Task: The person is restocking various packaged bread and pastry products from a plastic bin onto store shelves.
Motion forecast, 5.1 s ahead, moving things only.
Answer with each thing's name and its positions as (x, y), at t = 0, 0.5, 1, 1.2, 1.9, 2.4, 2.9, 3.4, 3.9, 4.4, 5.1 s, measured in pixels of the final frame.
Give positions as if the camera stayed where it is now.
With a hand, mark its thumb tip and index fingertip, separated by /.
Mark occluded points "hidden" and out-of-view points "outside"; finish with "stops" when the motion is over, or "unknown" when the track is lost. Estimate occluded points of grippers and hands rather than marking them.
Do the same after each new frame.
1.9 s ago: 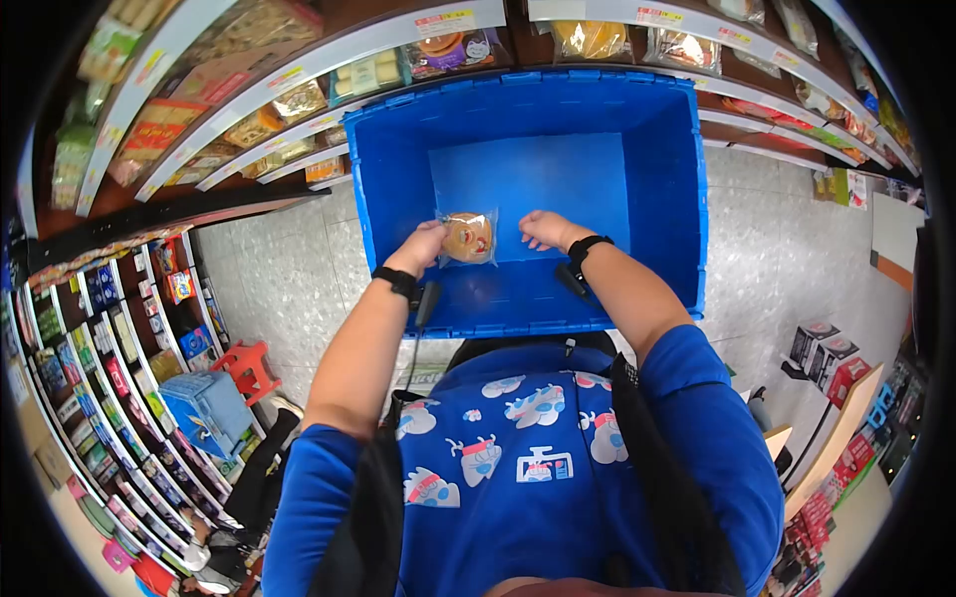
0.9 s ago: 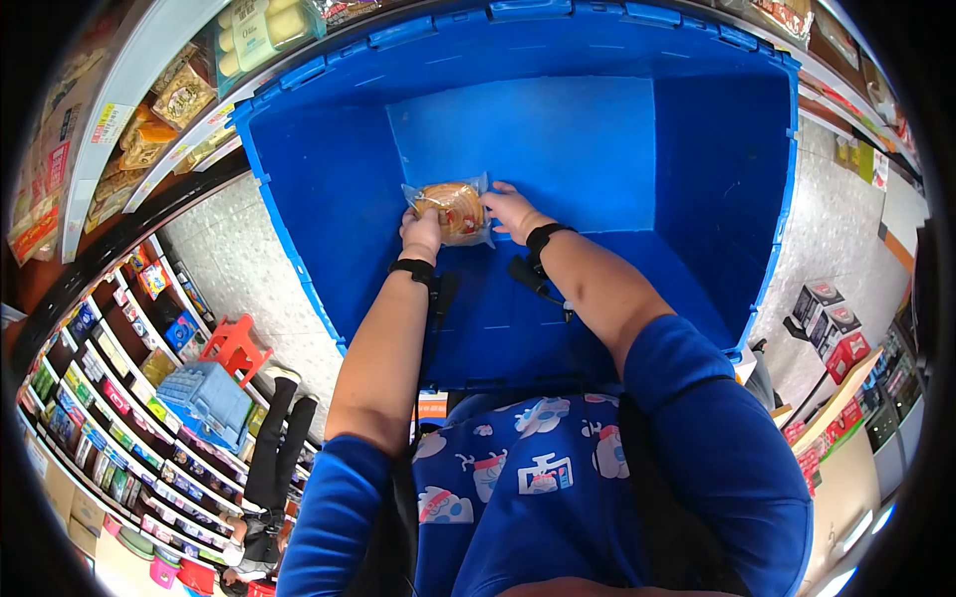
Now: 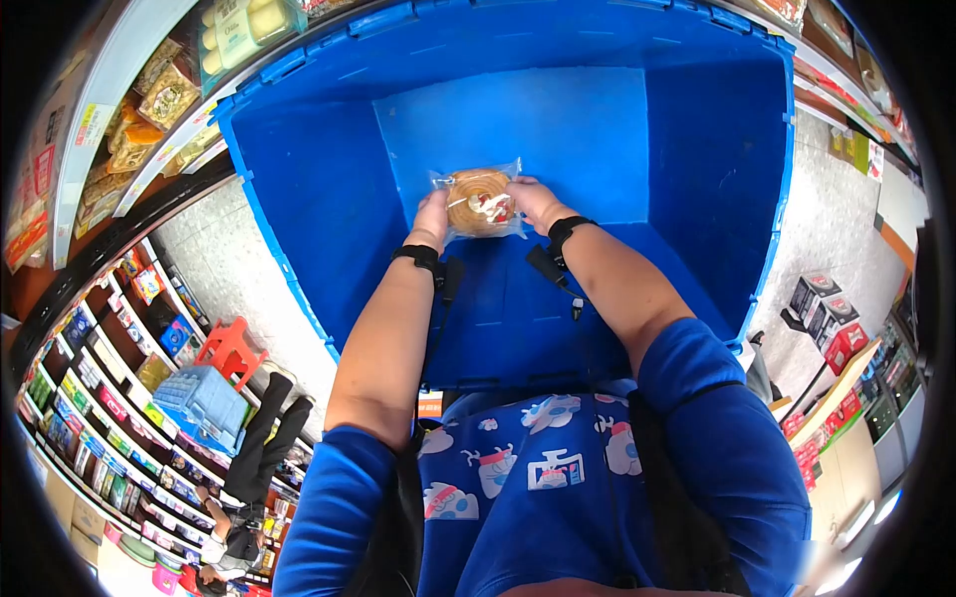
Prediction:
round spiral pastry in clear wrapper: (480, 201) (492, 201) (460, 434) (469, 490) (752, 478) (791, 453) (797, 444) (854, 373) (881, 333) (887, 267) (862, 114)
left hand: (442, 188)/(447, 192) (449, 189)/(449, 179) (374, 475)/(364, 401) (380, 534)/(370, 471) (700, 555)/(725, 489) (760, 524)/(782, 457) (771, 501)/(785, 430) (856, 415)/(859, 360) (889, 357)/(883, 315) (897, 273)/(881, 239) (861, 102)/(847, 81)
right hand: (504, 187)/(509, 179) (527, 185)/(517, 174) (544, 462)/(527, 381) (553, 507)/(529, 445) (793, 464)/(796, 426) (821, 440)/(823, 409) (833, 436)/(821, 420) (873, 364)/(866, 347) (896, 335)/(888, 314) (905, 279)/(894, 257) (887, 140)/(873, 112)

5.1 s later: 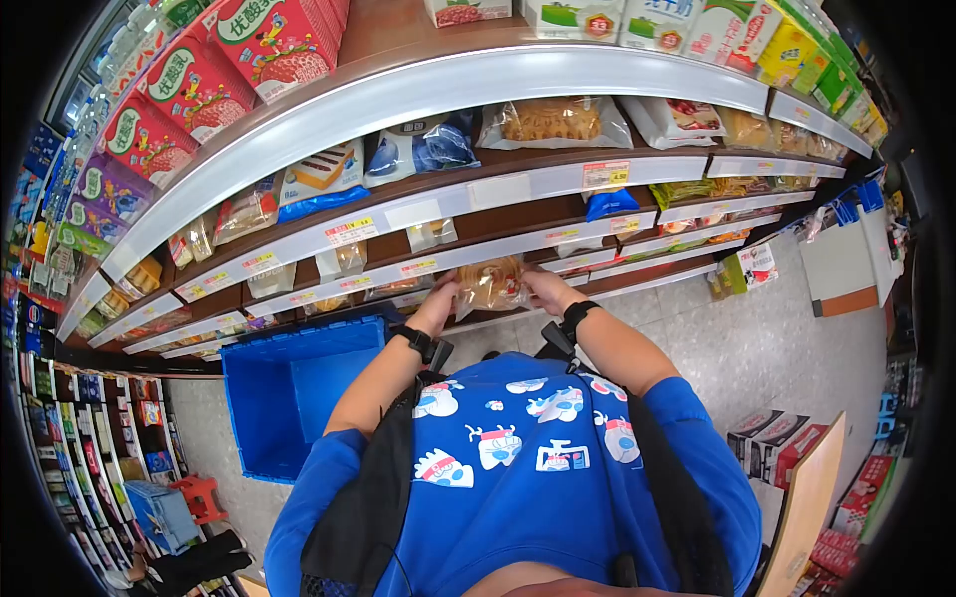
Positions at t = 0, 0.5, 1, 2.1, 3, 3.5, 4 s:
round spiral pastry in clear wrapper: (490, 284) hidden hidden hidden (499, 263) stops
left hand: (459, 283)/(466, 272) (453, 265)/(454, 263) (450, 269)/(451, 270) (425, 293)/(431, 283) (440, 298)/(442, 286) (574, 283)/(570, 275) (658, 298)/(653, 289)
right hand: (519, 280)/(510, 269) (509, 250)/(509, 243) (518, 251)/(518, 241) (561, 273)/(555, 264) (602, 276)/(595, 269) (709, 304)/(700, 294) (758, 340)/(751, 329)

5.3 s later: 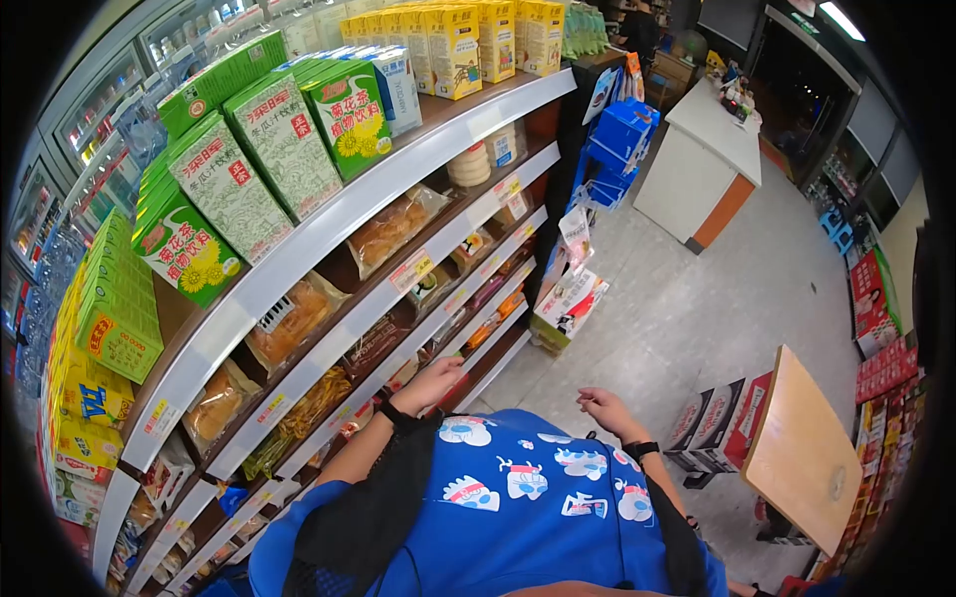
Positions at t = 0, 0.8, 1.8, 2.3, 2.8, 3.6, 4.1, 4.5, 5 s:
clear pack of white milk cakes: (485, 157) (485, 157) (485, 157) (485, 157) (493, 159) (502, 158) (501, 157) (510, 154) (518, 155)
left hand: (459, 372)/(461, 363) (432, 369)/(430, 361) (505, 190)/(459, 177) (506, 171)/(468, 155) (496, 174)/(464, 153) (505, 181)/(471, 155) (508, 196)/(462, 163) (524, 204)/(475, 163) (533, 203)/(488, 159)
right hand: (586, 404)/(580, 392) (551, 291)/(542, 284) (551, 151)/(543, 121) (536, 147)/(526, 120) (534, 147)/(521, 124) (542, 150)/(528, 126) (541, 158)/(532, 126) (550, 168)/(544, 129) (562, 172)/(556, 129)

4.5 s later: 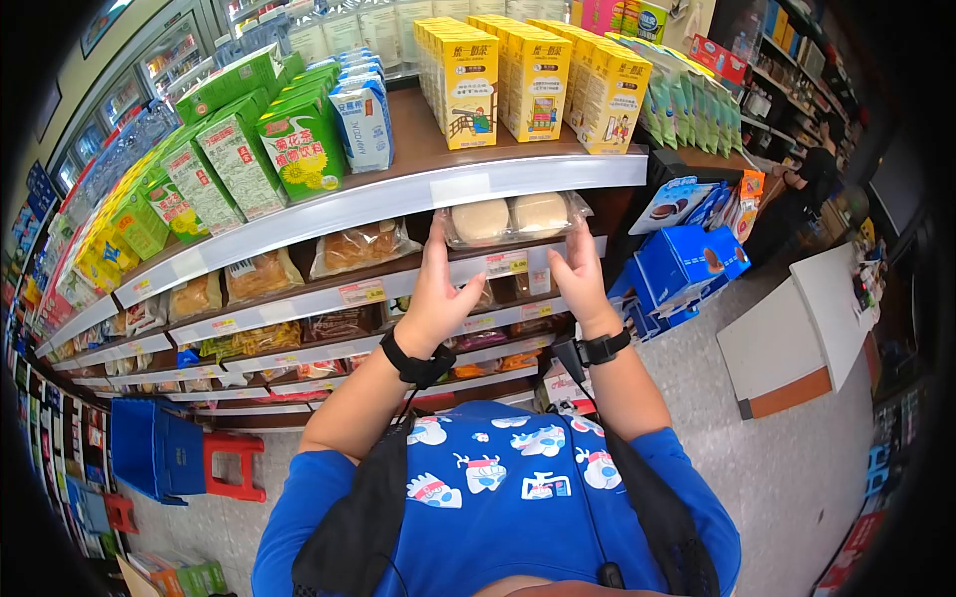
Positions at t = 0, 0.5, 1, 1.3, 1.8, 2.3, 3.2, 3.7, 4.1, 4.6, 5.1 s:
clear pack of white milk cakes: (511, 218) (508, 223) (511, 259) (502, 296) (453, 342) (342, 369) (287, 448) (247, 472) (177, 466) (144, 469) (137, 454)
left hand: (478, 277)/(442, 212) (481, 281)/(436, 215) (473, 292)/(446, 236) (463, 314)/(436, 265) (401, 355)/(388, 318) (287, 384)/(284, 350) (239, 456)/(238, 422) (206, 473)/(209, 441) unknown
right hand: (549, 253)/(568, 208) (550, 264)/(570, 213) (556, 288)/(572, 240) (550, 316)/(561, 273) (511, 352)/(510, 309) (390, 381)/(396, 335) (326, 465)/(330, 429) (278, 494)/(282, 460) (189, 488)/(195, 460) (156, 483)/(158, 460) (149, 459)/(149, 439)

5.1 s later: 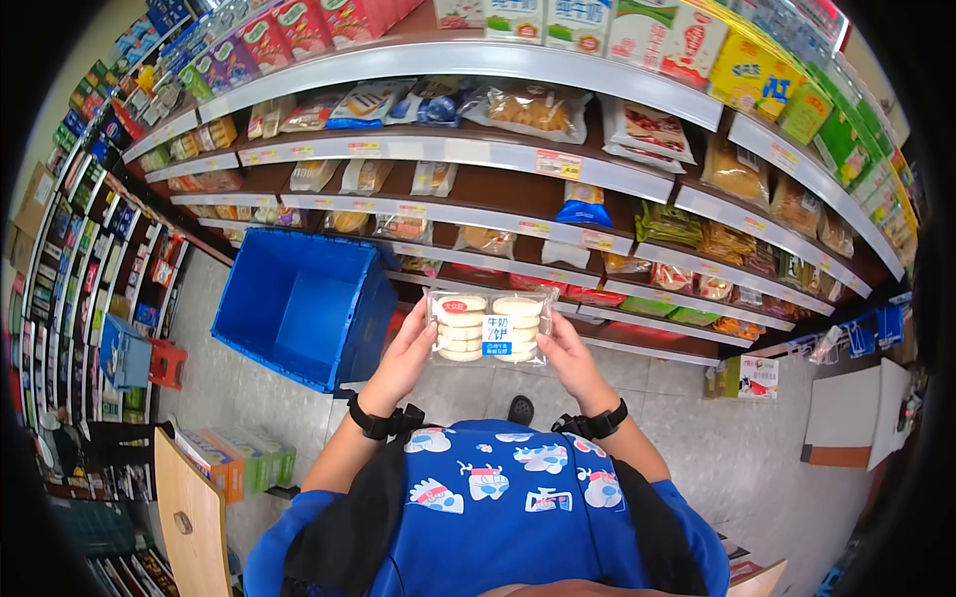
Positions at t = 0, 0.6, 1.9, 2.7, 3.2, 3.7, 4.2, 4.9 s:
clear pack of white milk cakes: (488, 328) (328, 336) (304, 317) (341, 349) (351, 360) stops
left hand: (434, 328)/(432, 298) (260, 333)/(275, 312) (257, 301)/(270, 294) (313, 316)/(321, 330) (320, 320)/(328, 334) (311, 311)/(317, 322) (234, 306)/(243, 309) (274, 361)/(284, 353)
right hand: (538, 340)/(537, 307) (336, 356)/(344, 325) (307, 315)/(318, 305) (341, 338)/(345, 345) (356, 349)/(361, 353) (340, 335)/(343, 339) (288, 327)/(295, 322) (377, 406)/(379, 395)

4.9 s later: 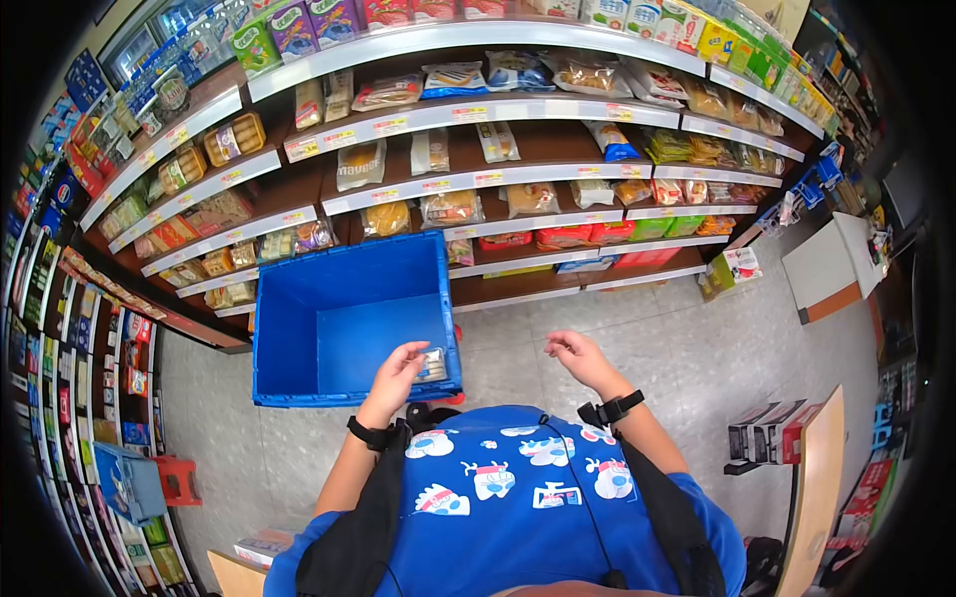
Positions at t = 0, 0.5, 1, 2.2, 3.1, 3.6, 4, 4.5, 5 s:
left hand: (422, 359)/(427, 347) (439, 361)/(445, 349) (452, 330)/(459, 318) (670, 269)/(669, 261) (681, 185)/(679, 179) (688, 154)/(674, 143) (696, 162)/(685, 153) (718, 165)/(715, 158) (737, 165)/(735, 161)
right hand: (555, 347)/(548, 339) (581, 345)/(572, 335) (592, 328)/(586, 319) (738, 290)/(732, 283) (744, 224)/(740, 218) (742, 189)/(738, 181) (744, 174)/(740, 168) (754, 174)/(751, 168) (766, 180)/(764, 174)

